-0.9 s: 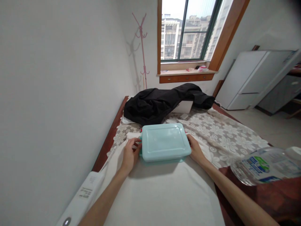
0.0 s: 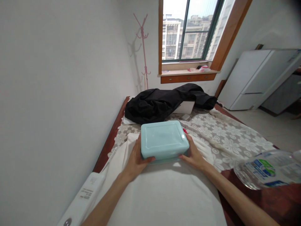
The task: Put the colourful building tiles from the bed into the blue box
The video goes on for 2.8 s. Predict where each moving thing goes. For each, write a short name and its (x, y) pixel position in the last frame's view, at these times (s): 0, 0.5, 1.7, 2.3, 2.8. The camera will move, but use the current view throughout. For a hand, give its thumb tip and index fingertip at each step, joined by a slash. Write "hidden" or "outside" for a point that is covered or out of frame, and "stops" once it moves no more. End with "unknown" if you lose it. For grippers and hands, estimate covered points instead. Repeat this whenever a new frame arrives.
light blue plastic box: (164, 142) (163, 139) (163, 139) (162, 138) (160, 137)
right hand: (181, 157)/(184, 134) (176, 154)/(178, 136) (177, 155)/(180, 135) (179, 158)/(185, 137) (172, 170)/(159, 171)

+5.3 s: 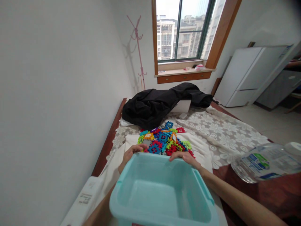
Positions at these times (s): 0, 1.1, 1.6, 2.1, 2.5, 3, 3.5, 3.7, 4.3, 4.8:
light blue plastic box: (163, 191) (168, 191) (171, 192) (172, 191) (170, 191) (172, 191) (172, 188) stops
bunch of green, red and blue tiles: (185, 146) (185, 146) (188, 141) (191, 185) (165, 192) stops
right hand: (183, 158)/(172, 163) (183, 148)/(181, 144) (192, 138)/(193, 135) (203, 159)/(196, 157) (183, 143)/(183, 134) (175, 144)/(170, 137) (177, 139)/(171, 135) (172, 148)/(167, 138) (169, 152)/(166, 141) (171, 150)/(169, 141)

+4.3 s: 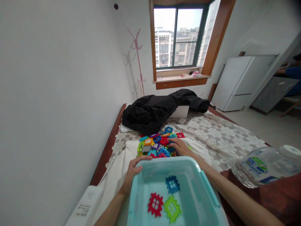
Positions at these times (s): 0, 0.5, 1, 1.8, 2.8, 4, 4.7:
bunch of red, green and dark blue tiles: hidden (175, 147) (176, 144) (177, 148) (186, 156) (179, 203) (179, 203)
right hand: (170, 158)/(166, 147) (172, 156)/(169, 146) (176, 143)/(175, 140) (178, 147)/(174, 143) (184, 150)/(177, 146) (180, 145)/(179, 141) (184, 144)/(181, 140)

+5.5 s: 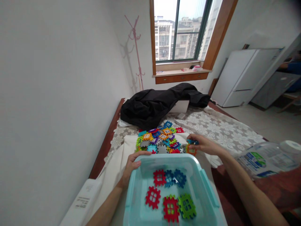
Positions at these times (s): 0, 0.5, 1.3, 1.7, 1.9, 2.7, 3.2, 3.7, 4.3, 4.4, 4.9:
light blue plastic box: (171, 191) (171, 190) (164, 199) (164, 199) (164, 199) (165, 197) (164, 199) (165, 199) (165, 199) stops
bunch of orange, green and blue tiles: (191, 147) (186, 161) (182, 202) stops
bunch of red and orange tiles: hidden hidden (193, 165) (193, 165) (192, 165) (190, 164) (191, 161) (187, 143) (185, 142) (185, 141) (188, 170)
left hand: (140, 162)/(146, 154) (140, 162)/(146, 155) (141, 169)/(151, 160) (142, 169)/(152, 160) (142, 169)/(152, 160) (142, 168)/(154, 162) (142, 167)/(151, 160) (142, 167)/(153, 160) (143, 167)/(153, 160) (143, 166)/(151, 159) (143, 166)/(149, 159)
right hand: (188, 147)/(187, 143) (191, 156)/(182, 152) (182, 153)/(181, 147) (185, 153)/(185, 149) (194, 169)/(190, 156) (198, 177)/(187, 162) (195, 169)/(189, 161) (187, 148)/(186, 144) (184, 146)/(185, 144) (184, 144)/(184, 142) (200, 181)/(182, 168)

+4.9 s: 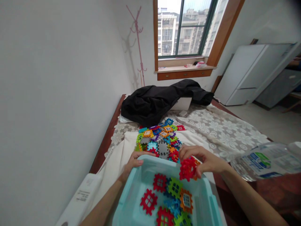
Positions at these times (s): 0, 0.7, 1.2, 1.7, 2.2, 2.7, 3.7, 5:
light blue plastic box: (166, 195) (165, 196) (165, 197) (165, 197) (166, 197) (166, 198) (168, 196) (174, 203)
bunch of red and orange tiles: (189, 169) (175, 183) stops
bunch of blue tiles: (185, 159) (185, 156) (185, 151) (186, 154) (187, 152) (183, 156) hidden (181, 215)
bunch of grey and red tiles: (163, 149) (163, 149) (163, 149) (163, 149) (163, 149) (163, 149) (163, 153) (192, 138)
left hand: (143, 162)/(149, 156) (143, 164)/(152, 156) (143, 164)/(153, 156) (143, 164)/(153, 156) (143, 164)/(153, 157) (143, 164)/(152, 155) (144, 165)/(153, 158) (148, 164)/(156, 155)
right hand: (201, 181)/(183, 167) (185, 162)/(178, 145) (187, 153)/(180, 147) (187, 157)/(180, 149) (187, 155)/(182, 150) (184, 158)/(176, 150) (167, 163)/(160, 149) (194, 138)/(192, 141)

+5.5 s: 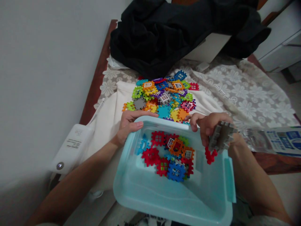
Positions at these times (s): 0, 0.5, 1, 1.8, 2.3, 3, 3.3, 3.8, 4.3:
bunch of grey and red tiles: (219, 139) (215, 147) (213, 148) (212, 149) (206, 147) (182, 159) stops
right hand: (227, 145)/(209, 134) (223, 150)/(207, 146) (221, 153)/(204, 147) (221, 151)/(204, 149) (221, 158)/(202, 148) (186, 110)/(188, 93) (186, 109)/(185, 99) (188, 106)/(190, 107) (186, 106)/(189, 105)

